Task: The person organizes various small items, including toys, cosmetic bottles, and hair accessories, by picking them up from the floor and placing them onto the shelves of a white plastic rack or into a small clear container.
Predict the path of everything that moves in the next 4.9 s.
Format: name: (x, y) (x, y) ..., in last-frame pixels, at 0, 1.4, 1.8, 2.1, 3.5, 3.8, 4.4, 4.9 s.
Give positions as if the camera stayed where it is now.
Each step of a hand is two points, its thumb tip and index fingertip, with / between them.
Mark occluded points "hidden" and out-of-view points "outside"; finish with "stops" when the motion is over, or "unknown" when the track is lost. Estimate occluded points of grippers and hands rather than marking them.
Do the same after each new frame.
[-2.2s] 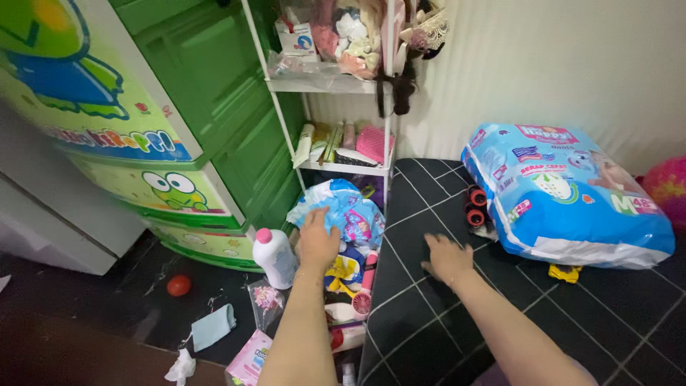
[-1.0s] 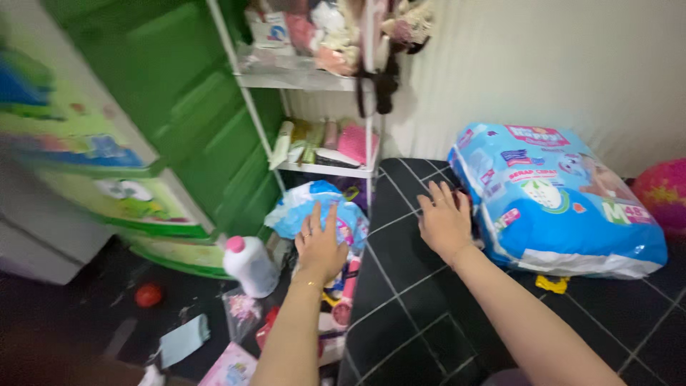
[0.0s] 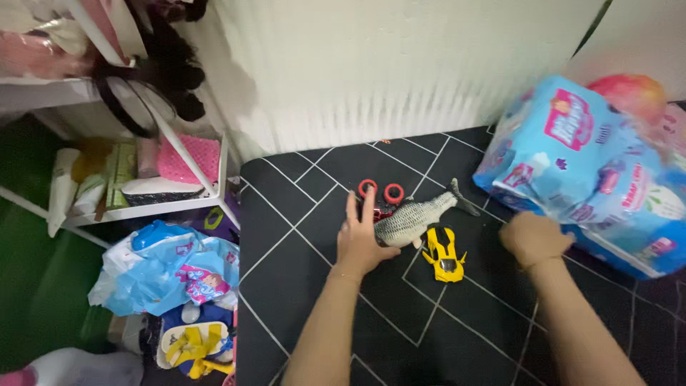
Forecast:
red toy monster truck: (379, 200) (179, 238) outside outside outside stops
yellow toy car: (444, 254) (167, 247) outside outside hidden hidden hidden outside
pink wipes packet: outside outside outside outside outside (204, 307) (337, 168) (337, 168)
clear bag of pink hair clips: outside outside outside outside outside outside (291, 228) (337, 205)
left hand: (396, 255)/(369, 187) (179, 231)/(182, 222) outside outside outside outside (285, 280)/(245, 234) outside/(172, 365)
right hand: (507, 223)/(523, 221) (200, 257)/(192, 210) outside outside outside (200, 285)/(203, 279) (281, 231)/(285, 221) (231, 381)/(216, 343)

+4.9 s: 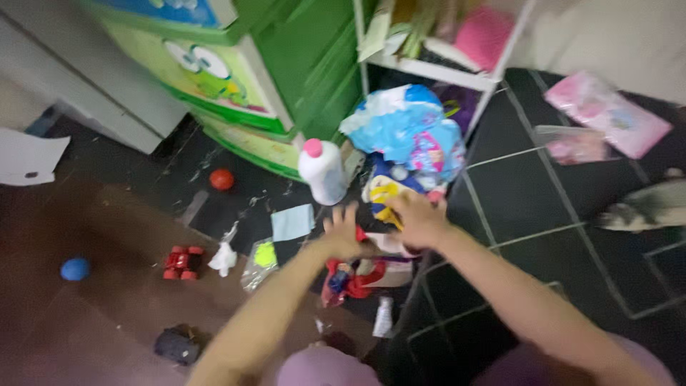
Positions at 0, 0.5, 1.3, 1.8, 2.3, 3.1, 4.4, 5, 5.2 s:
pink and red cap: (377, 268) (352, 271) outside outside stops
dark blue spray bottle: (339, 281) (402, 250) (564, 172) (549, 202) stops
white cosmetic tube: (383, 317) (383, 317) (383, 317) (383, 317) (402, 274) (446, 177) hidden (600, 204) (600, 204)
pink hair dryer: (408, 220) (408, 220) (408, 220) (408, 220) (408, 220) (429, 187) (628, 161) stops
crumpled blue diaper bag: (407, 131) (407, 131) (407, 131) (407, 131) (407, 131) (407, 131) outside hidden hidden
left hand: (375, 254)/(351, 202) (337, 309)/(330, 267) (598, 152)/(575, 159) (431, 180)/(435, 171) (333, 199)/(341, 196) (380, 170)/(381, 119) outside (580, 122)/(605, 87) (406, 130)/(417, 107)
right hand: (395, 239)/(392, 206) (354, 250)/(354, 244) outside (468, 192)/(462, 186) (366, 305)/(365, 301) (429, 182)/(436, 153) outside (667, 101)/outside (446, 133)/(445, 112)

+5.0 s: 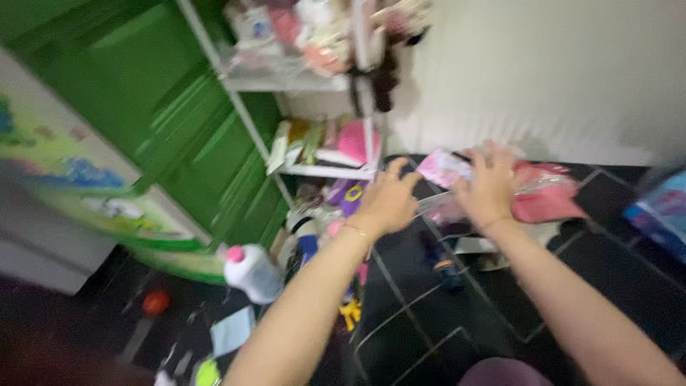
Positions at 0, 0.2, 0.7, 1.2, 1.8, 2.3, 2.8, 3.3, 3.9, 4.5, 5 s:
blue cloth: (309, 247) (309, 247) (309, 247) (316, 247) (393, 189) (411, 188) stops
yellow and white baby sandal: (313, 281) (313, 281) (311, 277) (330, 236) (396, 200) (449, 171) stops
bundle of baby shoes and beige cloth: hidden hidden (330, 238) (330, 238) (330, 238) (330, 238) (330, 238) (328, 248) (329, 264) (479, 169) (481, 188)
left hand: (410, 203)/(418, 176) (301, 226)/(306, 207) (310, 289)/(299, 267) (317, 282)/(315, 271) (314, 272)/(311, 268) (296, 271)/(283, 250) (303, 257)/(296, 250) (320, 260)/(309, 252) (322, 269)/(320, 274) (454, 181)/(444, 136) (410, 190)/(405, 164)
right hand: (462, 177)/(469, 150) (334, 222)/(329, 206) (316, 295)/(310, 257) (329, 246)/(330, 225) (393, 182)/(403, 163) (330, 257)/(326, 244) (315, 263)/(314, 237) (342, 258)/(343, 232) (331, 248)/(344, 235) (497, 151)/(506, 126) (488, 164)/(490, 150)

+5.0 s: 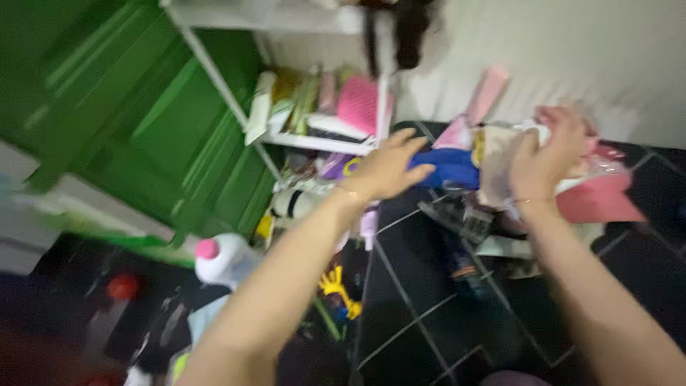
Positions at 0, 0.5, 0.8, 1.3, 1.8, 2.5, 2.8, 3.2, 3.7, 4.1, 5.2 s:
yellow and white baby sandal: (264, 226) (264, 226) (264, 226) (264, 226) (264, 226) (264, 226) (264, 226) (264, 226) (264, 226) (261, 222) (296, 264)
white bottle with pink cap: (226, 261) (226, 261) (226, 261) (226, 261) (226, 261) (226, 261) (226, 261) (205, 293) (193, 311) stops
black and white plush panda: (296, 203) (296, 203) (302, 206) (323, 212) (315, 201) hidden hidden hidden hidden hidden hidden
bundle of baby shoes and beige cloth: (509, 166) (494, 160) stops
pink comb: (312, 248) (312, 248) (312, 248) (312, 248) (312, 248) (312, 248) (312, 248) (312, 248) (291, 267) (298, 268) (298, 268)
left hand: (428, 172)/(422, 138) (304, 271)/(297, 251) (299, 220)/(289, 200) (326, 221)/(301, 202) (307, 215)/(324, 215) (478, 195)/(465, 169) (302, 221)/(300, 210) (211, 312)/(222, 290) (277, 255)/(271, 239) (290, 242)/(275, 224) (289, 221)/(282, 216)
right hand: (530, 141)/(535, 123) (332, 287)/(336, 269) (351, 244)/(352, 225) (326, 236)/(348, 217) (313, 212)/(320, 199) (515, 164)/(574, 115) (401, 172)/(428, 128) (311, 243)/(314, 218) (301, 250)/(300, 247) (353, 222)/(366, 212) (306, 227)/(310, 213)

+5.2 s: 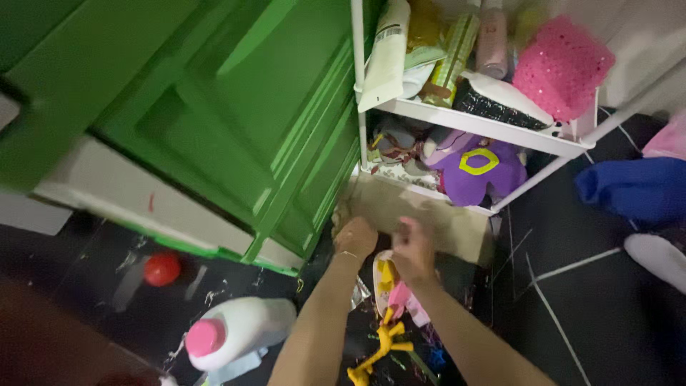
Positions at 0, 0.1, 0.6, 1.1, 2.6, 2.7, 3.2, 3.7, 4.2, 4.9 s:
small purple and white pump bottle: hidden hidden hidden hidden (391, 285) (382, 282) (396, 262) outside outside outside
pink comb: (398, 300) (398, 300) (398, 300) (398, 300) (398, 300) (398, 300) (398, 300) (398, 300) (398, 300) (409, 290)
left hand: (371, 225)/(360, 215) (368, 225)/(350, 199) (362, 240)/(344, 208) (365, 241)/(332, 221) (357, 290)/(349, 259) (359, 290)/(352, 256) (370, 275)/(363, 246) (518, 300)/(528, 263) (377, 297)/(372, 296) (373, 368)/(363, 349)
right hand: (397, 239)/(403, 221) (374, 221)/(379, 203) (341, 208)/(355, 204) (323, 201)/(333, 170) (385, 258)/(386, 230) (390, 286)/(388, 249) (405, 284)/(407, 257) outside (443, 320)/(440, 303) (423, 296)/(421, 288)

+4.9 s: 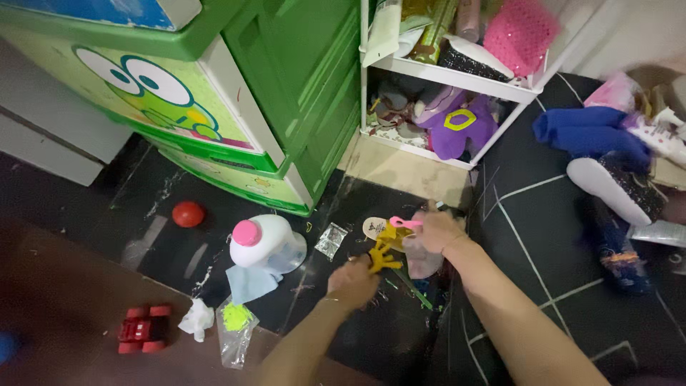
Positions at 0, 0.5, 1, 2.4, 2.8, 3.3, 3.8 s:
yellow and white baby sandal: (383, 231) (391, 235) (391, 216) (675, 116) stops
yellow toy giraffe: (382, 258) (355, 226) (342, 209) (682, 157) stops
pink comb: (404, 223) (394, 219) (408, 197) hidden hidden outside outside
white and pink baby shoe: (422, 259) (422, 259) (422, 259) (433, 235) (412, 193) outside hidden
left hand: (373, 277)/(365, 266) (337, 239)/(337, 228) (346, 234)/(327, 212) (354, 252)/(362, 240) (352, 253)/(360, 241) (423, 222)/(435, 207) (391, 280)/(384, 251)
right hand: (416, 225)/(414, 220) (402, 238)/(402, 224) (397, 212)/(404, 212) (405, 239)/(436, 223) (424, 188)/(428, 187) outside (425, 214)/(422, 195)

